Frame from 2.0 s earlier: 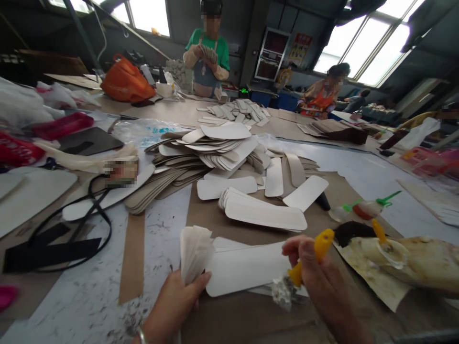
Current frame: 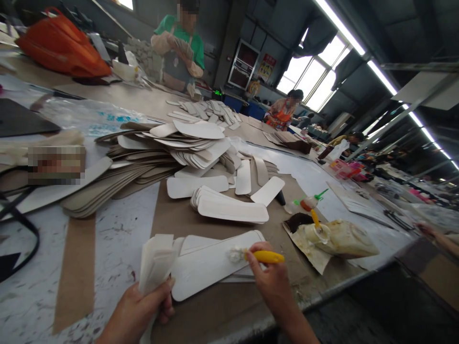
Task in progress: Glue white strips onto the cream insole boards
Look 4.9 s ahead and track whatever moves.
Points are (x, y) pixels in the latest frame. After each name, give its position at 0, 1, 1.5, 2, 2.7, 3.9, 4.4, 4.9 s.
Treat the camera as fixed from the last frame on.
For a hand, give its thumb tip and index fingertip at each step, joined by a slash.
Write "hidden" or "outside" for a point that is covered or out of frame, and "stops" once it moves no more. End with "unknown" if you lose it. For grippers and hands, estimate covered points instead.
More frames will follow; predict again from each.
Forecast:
yellow-handled glue brush: (258, 256) (211, 281) (245, 279) (263, 285) (195, 253) (260, 249) (252, 247) (253, 245)
bundle of white strips: (157, 269) (157, 279) (173, 301) (151, 272) (148, 264) (160, 261) stops
cream insole board: (217, 265) (232, 262) (232, 262) (222, 261) (214, 257) (221, 262) stops
white strip: hidden hidden (216, 288) (249, 303) (218, 276) (219, 264) (214, 265) (215, 264)
left hand: (179, 275)/(169, 308) (190, 300)/(181, 309) (193, 327)/(193, 340) (175, 281)/(172, 286) (167, 274)/(168, 286) (187, 267)/(177, 280) unknown
right hand: (248, 251)/(249, 255) (189, 289)/(192, 288) (235, 266)/(229, 267) (236, 292)/(247, 306) (190, 264)/(197, 265) (259, 251)/(259, 255) (254, 250)/(256, 252) (257, 247)/(260, 250)

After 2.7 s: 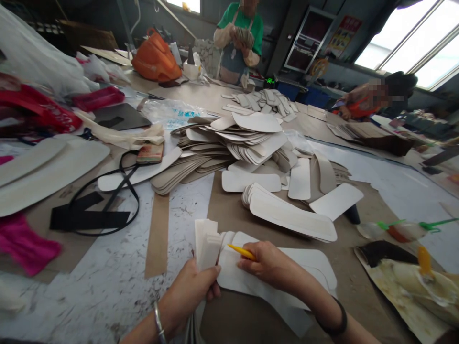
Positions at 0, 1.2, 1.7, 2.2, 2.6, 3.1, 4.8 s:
yellow-handled glue brush: (247, 254) (325, 276) (312, 268) (313, 266) (366, 295) (381, 338) outside
bundle of white strips: (207, 250) (219, 254) (218, 252) (218, 251) (216, 254) (211, 269) hidden
cream insole board: (273, 270) (275, 275) (264, 269) (268, 271) (274, 276) (276, 293) (289, 210)
white strip: (271, 290) (268, 273) (259, 269) (262, 271) (268, 276) (272, 291) (289, 210)
left hand: (222, 266)/(222, 278) (243, 270)/(231, 277) unknown
right hand: (242, 264)/(249, 269) (324, 279)/(322, 283) (315, 274)/(317, 277) (319, 272)/(322, 275) (354, 285)/(353, 301) (355, 300)/(346, 308) outside

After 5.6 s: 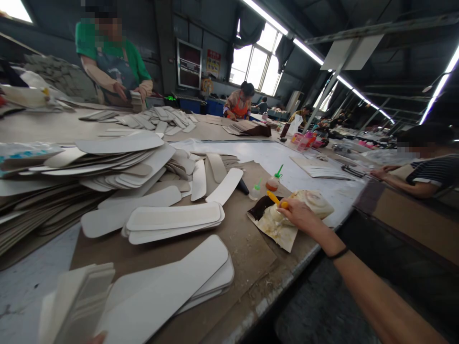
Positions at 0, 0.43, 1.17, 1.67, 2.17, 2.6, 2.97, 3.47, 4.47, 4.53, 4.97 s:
yellow-handled glue brush: (285, 204) (257, 226) (151, 306) (149, 300) (182, 280) (219, 255) (229, 249) (207, 274) outside outside outside
bundle of white strips: hidden (70, 324) (70, 329) (62, 331) (62, 330) (58, 335) (59, 330) outside outside outside outside
cream insole board: hidden (149, 308) (142, 307) (130, 314) (131, 313) (130, 309) (132, 308) (112, 324) stops

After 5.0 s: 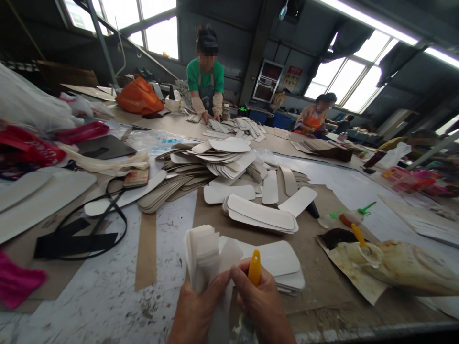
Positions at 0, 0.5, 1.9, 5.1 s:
yellow-handled glue brush: (254, 277) (260, 287) (238, 253) (319, 273)
bundle of white strips: (202, 260) (202, 273) (193, 257) (205, 245)
cream insole board: (264, 260) (264, 260) (251, 260) (257, 266)
white strip: (226, 282) (229, 308) (249, 273) (254, 267)
left hand: (230, 268)/(223, 264) (232, 288)/(229, 290) (212, 259)/(208, 279) (222, 262)/(208, 285)
right hand: (234, 267)/(236, 276) (244, 274)/(241, 280) (231, 265)/(241, 268) (308, 266)/(303, 267)

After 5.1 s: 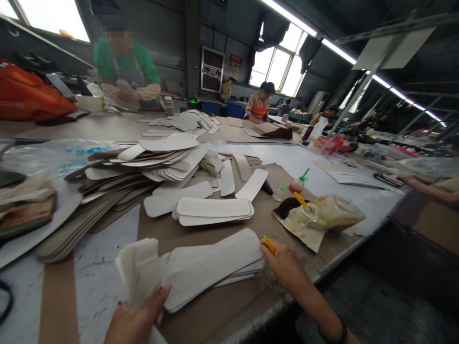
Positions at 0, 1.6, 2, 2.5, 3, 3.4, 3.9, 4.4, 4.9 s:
yellow-handled glue brush: (272, 247) (263, 214) (265, 220) (212, 264) (236, 255) (260, 239) (256, 242) (274, 237) (200, 281)
bundle of white strips: (141, 275) (137, 247) (146, 270) (146, 279) (146, 277) (150, 267) (153, 265) (140, 268) (140, 292)
cream insole board: (214, 269) (217, 207) stops
cream insole board: hidden (210, 259) (210, 264) (209, 272) (208, 272) (209, 267) (211, 268) (208, 264) (210, 264)
white strip: (214, 269) (217, 207) stops
left hand: (169, 284)/(150, 324) (168, 249)/(156, 275) (170, 276)/(154, 307) (168, 282)/(160, 315) (170, 280)/(164, 312) (173, 273)/(163, 308) (174, 273)/(165, 308) (171, 270)/(161, 294) (179, 297)/(175, 310)
right hand: (262, 246)/(259, 248) (246, 198)/(256, 206) (261, 205)/(255, 218) (204, 260)/(211, 261) (226, 252)/(232, 253) (254, 235)/(258, 238) (246, 239)/(250, 242) (261, 233)/(265, 234) (174, 281)/(183, 290)

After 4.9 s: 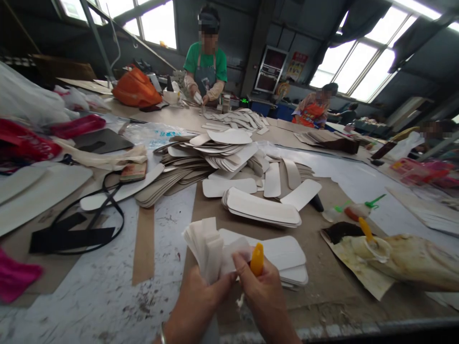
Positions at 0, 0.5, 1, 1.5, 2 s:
yellow-handled glue brush: (255, 266) (325, 262) (244, 253) (230, 253) (297, 254)
cream insole board: (267, 255) (267, 255) (258, 252) (255, 247) (255, 257)
white strip: (234, 256) (274, 316) (258, 275) (251, 264) (254, 263)
right hand: (235, 255)/(238, 267) (299, 251)/(301, 260) (236, 263)/(249, 268) (226, 261)/(232, 262) (288, 255)/(291, 263)

